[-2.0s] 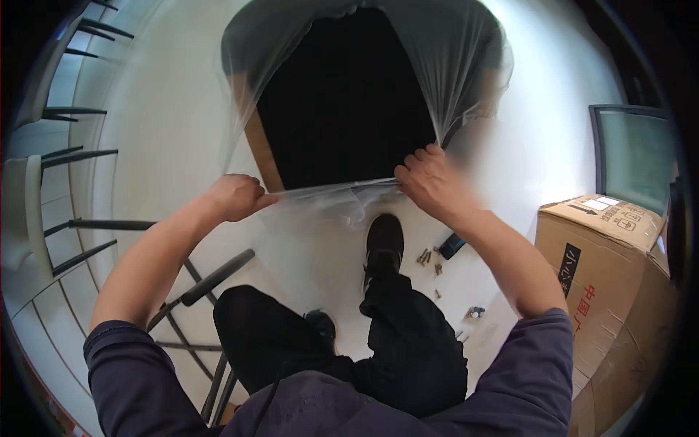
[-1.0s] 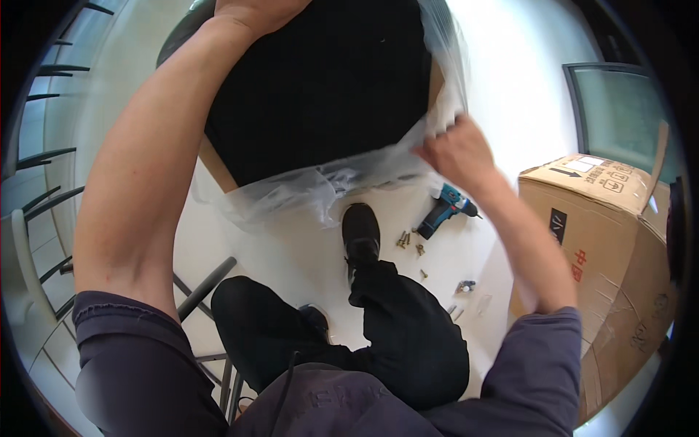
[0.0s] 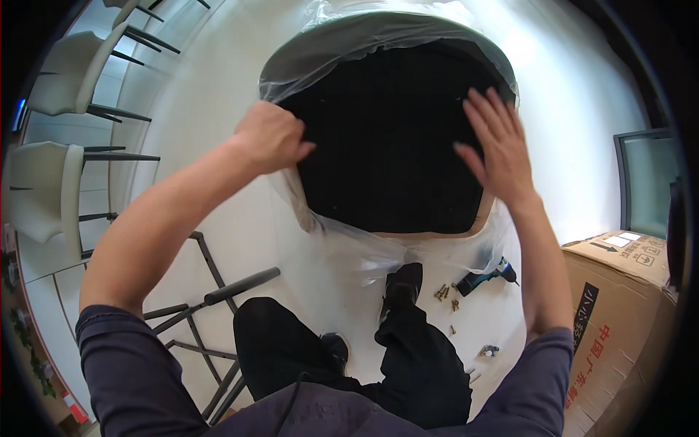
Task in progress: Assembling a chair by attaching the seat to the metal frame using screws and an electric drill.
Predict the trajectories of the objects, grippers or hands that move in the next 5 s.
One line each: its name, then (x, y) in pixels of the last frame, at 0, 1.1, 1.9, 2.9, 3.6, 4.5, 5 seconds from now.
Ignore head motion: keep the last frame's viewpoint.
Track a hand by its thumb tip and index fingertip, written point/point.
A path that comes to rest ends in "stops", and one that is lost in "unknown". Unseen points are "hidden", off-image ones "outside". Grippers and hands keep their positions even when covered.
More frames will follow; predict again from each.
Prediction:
clear plastic wrap: (366, 249) (379, 234) (385, 259) (358, 263) stops
black metal chair leg frame: (197, 306) (197, 306) (197, 306) (197, 306) (197, 306) (195, 314) (56, 203)
left hand: (300, 148)/(282, 143) (271, 144)/(281, 151) (288, 213)/(299, 220) (297, 226)/(308, 236) (204, 361)/(209, 374) (256, 391)/(256, 400) (198, 335)/(211, 339)
right hand: (465, 149)/(465, 110) (445, 218)/(443, 196) (482, 258)/(480, 239) (462, 302)/(465, 306) (375, 269)/(372, 239) (197, 246)/(215, 255) unknown

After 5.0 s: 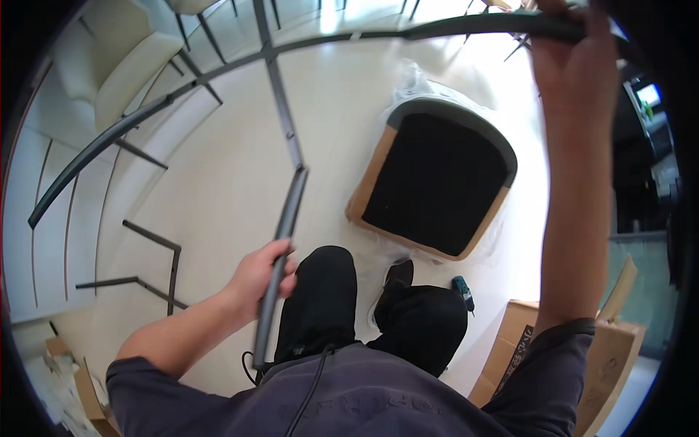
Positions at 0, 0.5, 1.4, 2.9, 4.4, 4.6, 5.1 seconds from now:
black metal chair leg frame: (269, 52) (442, 103) (460, 192) (440, 184) stops
handful of brass screws: (423, 302) (423, 302) (423, 302) (423, 302) (521, 279) (483, 263) (461, 235)
left hand: (285, 245)/(293, 255) (492, 272)/(492, 292) (358, 294)/(338, 281) (361, 247)/(349, 236) (468, 250)/(469, 266) (479, 254)/(482, 268) (455, 231)/(460, 235)

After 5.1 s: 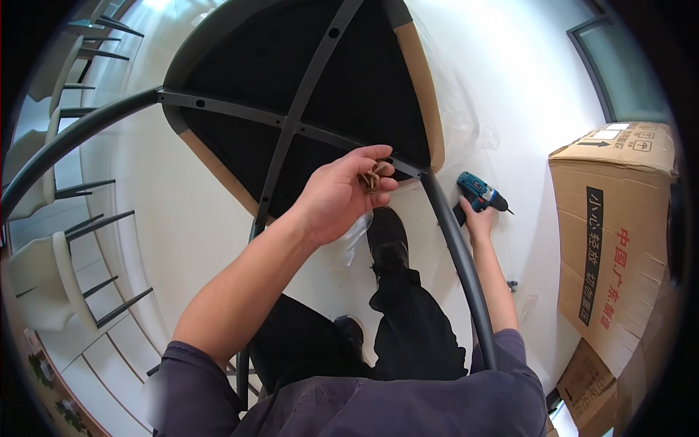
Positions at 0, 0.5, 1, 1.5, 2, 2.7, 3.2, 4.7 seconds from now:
teal cordless drill: (477, 194) (530, 203) (575, 207) (526, 191) (512, 197) (484, 205) (446, 122) (463, 99)
handful of brass screws: (371, 177) (359, 161) (345, 130) (311, 110) (312, 118) (305, 83) (329, 66) hidden
left hand: (372, 165)/(393, 157) (368, 165)/(384, 155) (364, 96)/(405, 112) (336, 79)/(364, 88) (350, 88)/(349, 114) (364, 57)/(377, 82) (344, 47)/(371, 41) (298, 112)/(305, 136)
right hand: (465, 201)/(478, 207) (531, 204)/(522, 198) (546, 247)/(561, 178) (514, 222)/(515, 178) (489, 223)/(491, 191) (473, 209)/(479, 159) (457, 154)/(452, 93) (482, 126)/(470, 73)

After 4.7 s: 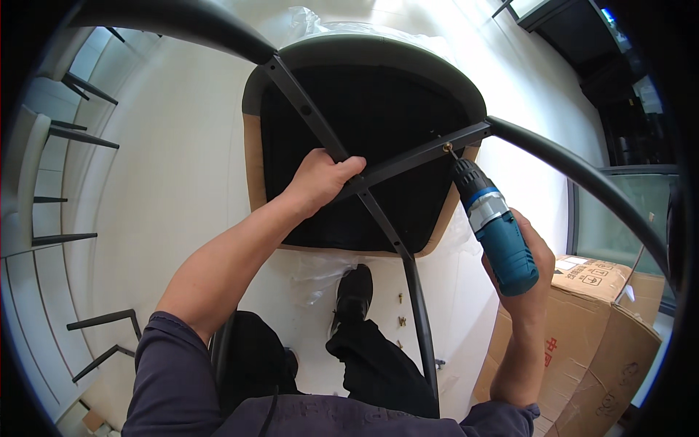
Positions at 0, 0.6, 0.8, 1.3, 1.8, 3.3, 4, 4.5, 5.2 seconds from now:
teal cordless drill: (494, 227) (496, 215) (498, 207) (499, 207) (492, 245) (404, 382) (395, 339) (396, 338) (392, 312)
handful of brass screws: hidden hidden hidden hidden hidden (319, 246) (381, 267) (380, 270) (382, 256)
left hand: (360, 163)/(352, 185) (358, 160)/(353, 181) (360, 160)/(355, 181) (360, 158)/(352, 181) (353, 151)/(345, 176) (327, 217)/(333, 228) (393, 247)/(396, 266) (397, 252)/(395, 269) (394, 237)/(404, 249)
right hand: (491, 246)/(505, 212) (494, 235)/(504, 199) (495, 230)/(503, 199) (499, 228)/(505, 210) (510, 254)/(514, 218) (405, 376)/(403, 368) (376, 346)/(392, 329) (375, 348)/(395, 330) (381, 325)/(403, 309)

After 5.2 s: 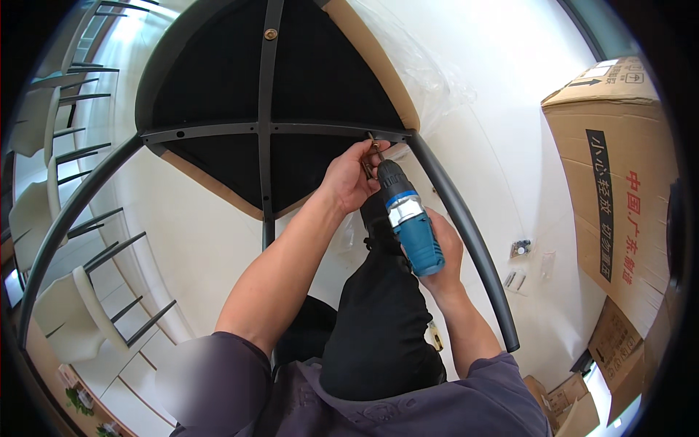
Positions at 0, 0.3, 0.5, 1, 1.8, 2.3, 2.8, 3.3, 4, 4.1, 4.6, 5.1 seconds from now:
teal cordless drill: (410, 219) (396, 215) (402, 207) (400, 208) (415, 212) (373, 232) (322, 236) (280, 208) (253, 178) (244, 172) (230, 174) (225, 172)
handful of brass screws: (368, 166) (363, 161) (348, 165) (310, 177) (253, 197) (254, 218) (219, 228) (192, 202) (206, 146) (210, 132) hidden hidden
left hand: (367, 139)/(386, 144) (363, 137)/(381, 142) (350, 145)/(360, 155) (274, 154)/(258, 163) (255, 175)/(263, 177) (242, 196)/(254, 188) (202, 204)/(216, 199) (184, 198)/(192, 195) (200, 135)/(207, 134) (208, 130)/(217, 122) (211, 119)/(236, 114) (182, 130)/(158, 107)
right hand: (406, 239)/(420, 210) (403, 232)/(414, 202) (400, 234)/(412, 201) (403, 227)/(413, 201) (403, 234)/(413, 218) (370, 249)/(359, 219) (323, 271)/(313, 245) (301, 256)/(276, 225) (293, 170)/(239, 143) (287, 166)/(236, 141) (261, 158)/(235, 144) (255, 158)/(239, 148)

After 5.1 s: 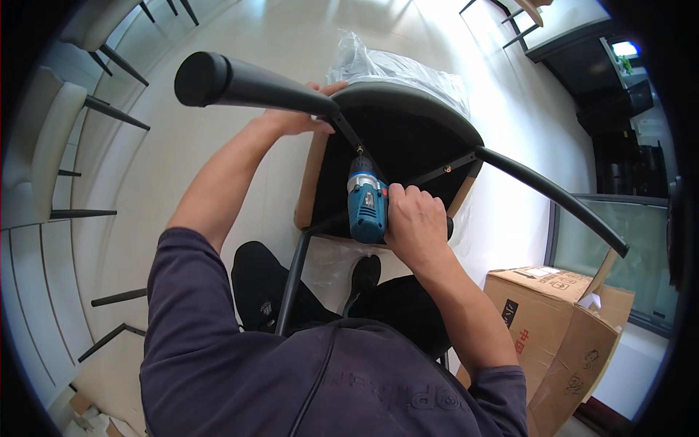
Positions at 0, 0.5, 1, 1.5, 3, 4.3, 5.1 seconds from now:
teal cordless drill: (367, 201) (365, 196) (374, 172) (392, 179) (366, 217) (318, 277) (313, 252)
handful of brass screws: hidden hidden hidden hidden (305, 216) (323, 218) (331, 214)
left hand: (334, 126)/(336, 89) (335, 115)/(357, 88) (337, 116)/(346, 95) (343, 119)/(344, 103) (308, 211)/(312, 218) (328, 211)/(330, 219) (328, 214)/(337, 222)
right hand: (394, 214)/(400, 206) (396, 202)/(402, 195) (399, 190)/(408, 183) (415, 200)/(419, 180) (382, 234)/(377, 209) (325, 291)/(336, 276) (322, 275)/(333, 270)

